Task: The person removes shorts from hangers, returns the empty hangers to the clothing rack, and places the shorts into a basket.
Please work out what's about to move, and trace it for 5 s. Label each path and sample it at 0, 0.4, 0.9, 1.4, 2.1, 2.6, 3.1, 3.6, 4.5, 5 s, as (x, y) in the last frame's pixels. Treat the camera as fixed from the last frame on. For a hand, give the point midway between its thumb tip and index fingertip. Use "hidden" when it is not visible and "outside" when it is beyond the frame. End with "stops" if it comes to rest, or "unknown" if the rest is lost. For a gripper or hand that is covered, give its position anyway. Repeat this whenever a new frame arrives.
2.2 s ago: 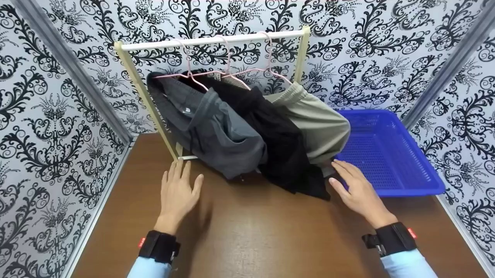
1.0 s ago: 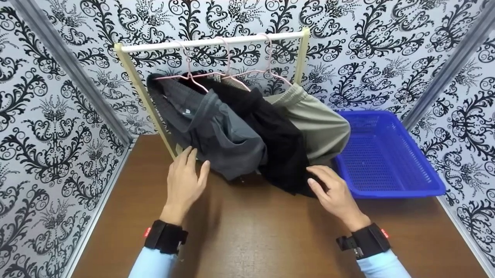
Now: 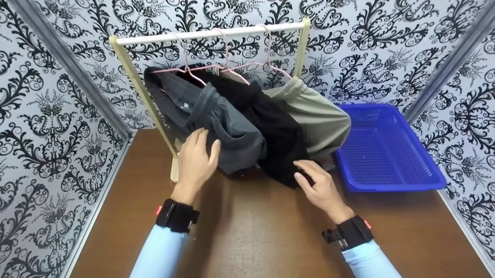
dark gray shorts: (216, 127) (216, 127) (216, 127) (216, 127) (237, 132) (231, 134) (229, 135) (226, 134) (228, 131) (233, 136)
left hand: (214, 137) (217, 127) (218, 118) (220, 107) (221, 106) (219, 109) (219, 105) (220, 103) (224, 104) (230, 112)
right hand: (297, 171) (297, 168) (294, 165) (293, 165) (289, 170) (288, 167) (287, 165) (286, 164) (290, 161) (292, 162)

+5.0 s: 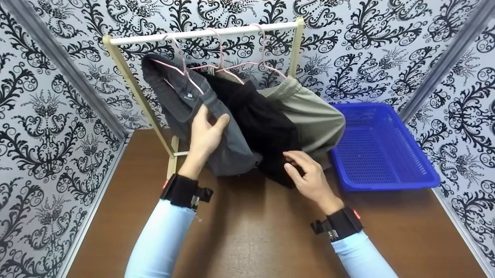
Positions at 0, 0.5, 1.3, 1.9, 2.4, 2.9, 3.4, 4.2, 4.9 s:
dark gray shorts: (223, 135) (203, 123) (209, 138) (215, 148) (225, 154) (233, 161) (236, 168) (251, 170) (255, 173)
pink wire hanger: (186, 73) (192, 83) (206, 101) (220, 114) (236, 120) (244, 125) (251, 131) (256, 129) (262, 136)
left hand: (225, 112) (231, 123) (244, 141) (258, 149) (273, 155) (281, 163) (271, 167) (212, 136) (208, 136)
right hand: (287, 161) (292, 159) (286, 164) (277, 171) (281, 172) (294, 174) (306, 177) (315, 172) (318, 173)

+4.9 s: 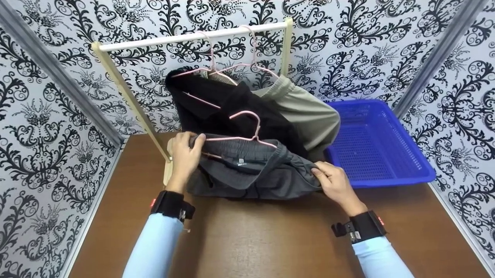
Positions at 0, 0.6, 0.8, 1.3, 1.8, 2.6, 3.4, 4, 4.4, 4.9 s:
dark gray shorts: (251, 175) (252, 179) (252, 180) (253, 182) (251, 185) (254, 187) (253, 187) (250, 187) stops
pink wire hanger: (256, 137) (261, 142) (264, 144) (271, 146) (275, 153) (279, 160) (284, 163) (282, 165) stops
left hand: (202, 139) (203, 149) (204, 150) (208, 150) (211, 151) (220, 153) (221, 154) (214, 152) (210, 151) (207, 149)
right hand: (314, 172) (315, 176) (314, 175) (307, 165) (286, 160) (285, 168) (289, 175) stops

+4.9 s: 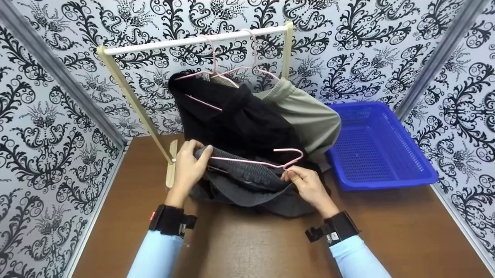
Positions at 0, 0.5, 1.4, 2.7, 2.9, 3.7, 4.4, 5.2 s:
pink wire hanger: (282, 166) (283, 164) (283, 163) (284, 163) (284, 163) (283, 165) (286, 162) (287, 157)
left hand: (208, 151) (208, 148) (206, 143) (203, 145) (202, 146) (196, 143) (198, 146) (206, 148)
right hand: (287, 177) (290, 176) (290, 174) (290, 172) (289, 172) (290, 175) (293, 172) (295, 167)

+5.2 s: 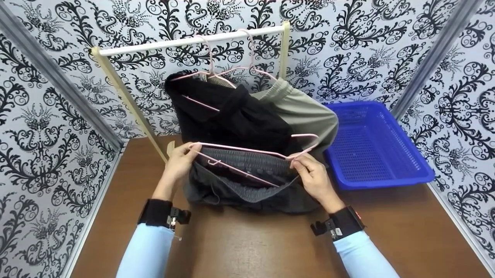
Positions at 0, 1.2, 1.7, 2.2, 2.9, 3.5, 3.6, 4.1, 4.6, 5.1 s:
dark gray shorts: (250, 186) (251, 187) (252, 188) (252, 192) (257, 197) stops
pink wire hanger: (285, 158) (287, 147) (288, 144) (288, 143) (287, 140) (285, 140) (284, 139) (280, 140) (279, 145) (277, 144)
left hand: (203, 149) (207, 150) (206, 152) (214, 156) (217, 159) (231, 164) (235, 160) (249, 136) stops
right hand: (294, 168) (293, 158) (293, 155) (292, 155) (292, 152) (289, 151) (289, 151) (285, 152) (282, 156) (284, 160)

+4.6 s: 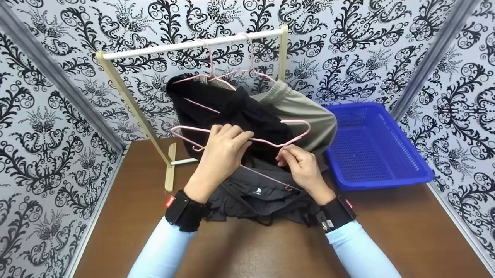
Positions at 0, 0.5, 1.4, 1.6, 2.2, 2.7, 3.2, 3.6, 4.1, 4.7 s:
pink wire hanger: (278, 145) (277, 144) (265, 138) (261, 135) (254, 128) (252, 129) (252, 126) (250, 125) (250, 121) (246, 113)
left hand: (253, 139) (249, 139) (233, 135) (229, 133) (221, 128) (219, 130) (210, 130) (205, 139) (199, 154) (199, 164)
right hand: (282, 156) (283, 160) (295, 174) (297, 174) (301, 173) (302, 177) (304, 175) (305, 174) (306, 173) (305, 170)

